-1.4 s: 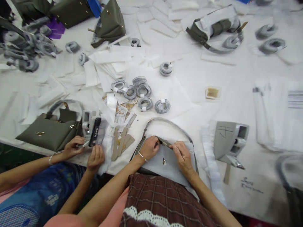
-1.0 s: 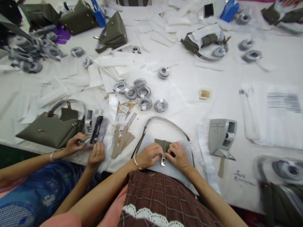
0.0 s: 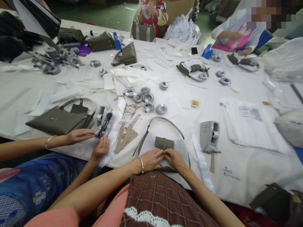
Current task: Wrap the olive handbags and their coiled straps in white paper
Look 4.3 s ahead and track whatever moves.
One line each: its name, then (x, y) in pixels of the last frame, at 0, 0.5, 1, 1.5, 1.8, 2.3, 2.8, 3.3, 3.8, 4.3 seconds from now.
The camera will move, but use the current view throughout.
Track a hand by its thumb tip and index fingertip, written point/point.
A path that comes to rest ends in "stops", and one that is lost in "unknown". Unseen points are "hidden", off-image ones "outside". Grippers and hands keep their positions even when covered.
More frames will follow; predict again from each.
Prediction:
olive handbag with white paper cover: (164, 150) (165, 152) (163, 152) (164, 152) (164, 150) (162, 137) (162, 137) (161, 137) (162, 138) (164, 139)
left hand: (161, 168)/(165, 158) (159, 171)/(160, 162) (160, 169)/(159, 163) (159, 175)/(161, 166) (157, 167)/(160, 152) (158, 146)/(159, 140) (156, 144)/(161, 139) (158, 148)/(166, 144) (160, 150)/(165, 146) (161, 152)/(166, 146)
right hand: (166, 155)/(163, 155) (164, 157)/(162, 156) (163, 156)/(163, 158) (162, 155)/(162, 156) (166, 167)/(165, 153) (168, 148)/(165, 139) (173, 147)/(164, 142) (172, 148)/(165, 143) unknown

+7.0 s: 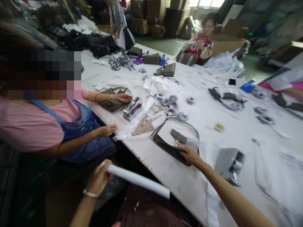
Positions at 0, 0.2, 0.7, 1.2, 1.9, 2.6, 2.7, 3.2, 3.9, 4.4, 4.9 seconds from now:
olive handbag with white paper cover: (177, 143) (176, 142) (176, 141) (176, 140) (177, 141) (176, 141) (176, 141) (176, 141) (174, 135) (175, 133) (176, 128)
right hand: (181, 152)/(176, 146) (181, 153)/(176, 145) (176, 157)/(176, 145) (175, 155)/(176, 145) (184, 157)/(178, 145) (188, 156)/(184, 157) (189, 157)/(185, 158) (185, 152)/(184, 154) (182, 147)/(180, 150) (182, 145)/(180, 148) (215, 127)/(220, 124)

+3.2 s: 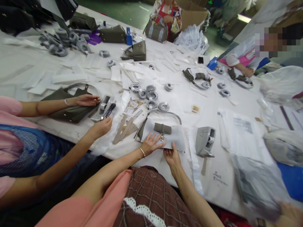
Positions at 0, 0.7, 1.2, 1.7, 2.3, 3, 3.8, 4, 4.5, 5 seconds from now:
olive handbag with white paper cover: (161, 135) (159, 132) (160, 131) (160, 126) (162, 124) (158, 129) (156, 131) (157, 130) (155, 127) (152, 129)
white paper strip: hidden hidden hidden (197, 137) (202, 142) (191, 148) (171, 133) (170, 131) (161, 139) (156, 134)
left hand: (156, 145)/(165, 144) (162, 142)/(165, 138) (164, 139)/(167, 137) (160, 133)/(167, 132) (161, 132)/(168, 128) (158, 136)/(166, 134) (159, 140)/(164, 138) (158, 138)/(164, 134) (150, 134)/(159, 130) (147, 132)/(155, 127)
right hand: (172, 143)/(170, 145) (168, 141)/(167, 144) (169, 141)/(167, 146) (192, 111)/(196, 107) (193, 121)/(192, 123) (182, 156)/(181, 158) (175, 116)/(175, 116) (173, 120)/(172, 120) (181, 126)/(180, 127) (165, 125)/(166, 117)

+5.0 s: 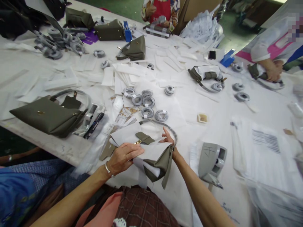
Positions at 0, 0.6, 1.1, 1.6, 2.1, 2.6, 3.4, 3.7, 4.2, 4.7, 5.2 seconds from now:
olive handbag with white paper cover: (143, 148) (143, 148) (143, 149) (143, 149) (143, 149) (147, 147) (150, 150) stops
white paper strip: (148, 155) (150, 155) (151, 155) (151, 154) (152, 154) (160, 161) (162, 166) (161, 167) (161, 164) (159, 172) (158, 173)
left hand: (134, 155)/(143, 151) (132, 156)/(143, 152) (133, 156)/(144, 152) (131, 155)/(142, 152) (133, 156)/(143, 152) (147, 160)/(156, 158) (154, 171)/(161, 168) (153, 174)/(159, 167) (155, 171)/(159, 169) stops
right hand: (161, 140)/(164, 129) (162, 141)/(163, 135) (160, 141)/(158, 140) (163, 139)/(160, 131) (163, 142)/(161, 142) (155, 171)/(156, 172) (155, 178)/(156, 180) (156, 182)/(157, 185) (155, 181)/(155, 184) (153, 190)/(154, 198) (156, 181)/(158, 187)

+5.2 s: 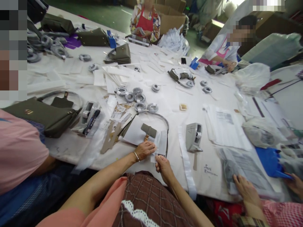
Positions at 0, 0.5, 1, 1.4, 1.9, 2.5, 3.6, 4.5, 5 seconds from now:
white paper strip: (156, 146) (159, 142) (159, 144) (159, 145) (159, 142) (160, 144) (160, 139) (160, 142) (160, 142)
left hand: (153, 151)/(156, 149) (154, 151)/(156, 151) (155, 151)/(156, 151) (155, 151)/(156, 151) (156, 150)/(155, 150) (155, 158)/(155, 152) (155, 148)/(154, 150) (156, 154)/(157, 153) (155, 153)/(158, 152)
right hand: (156, 155)/(158, 161) (158, 133)/(159, 137) (158, 132)/(157, 132) (159, 132)/(158, 133) (159, 155)/(155, 147) (157, 158)/(157, 159) (156, 143)/(157, 146) (200, 141)/(199, 143) (199, 142)/(198, 144)

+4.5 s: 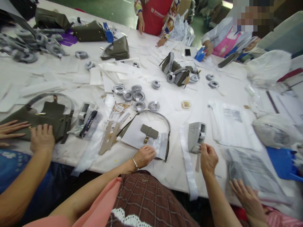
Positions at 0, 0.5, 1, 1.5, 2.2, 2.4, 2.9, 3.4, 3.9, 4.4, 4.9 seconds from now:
olive handbag with white paper cover: (147, 137) (146, 136) (146, 138) (147, 137) (147, 137) (148, 137) (147, 138) (147, 137) (157, 141) stops
white paper strip: (160, 144) (159, 144) (159, 145) (160, 144) (159, 146) (159, 146) (159, 145) (158, 142) (168, 143) stops
left hand: (155, 156)/(156, 155) (154, 155)/(157, 154) (154, 155)/(157, 154) (155, 156)/(155, 155) (155, 156)/(155, 156) (154, 156)/(155, 155) (155, 156)/(154, 155) (133, 144)/(136, 139) (135, 154)/(140, 141) (132, 144)/(140, 139) (134, 144)/(139, 140)
right hand: (202, 143)/(201, 144) (201, 143)/(201, 145) (204, 155)/(202, 158) (175, 153)/(177, 157) (154, 144)/(153, 142) (157, 137)/(156, 133) (159, 136)/(159, 132) (153, 150)/(151, 148) (144, 151)/(142, 138) (142, 150)/(139, 140) (145, 149)/(139, 141)

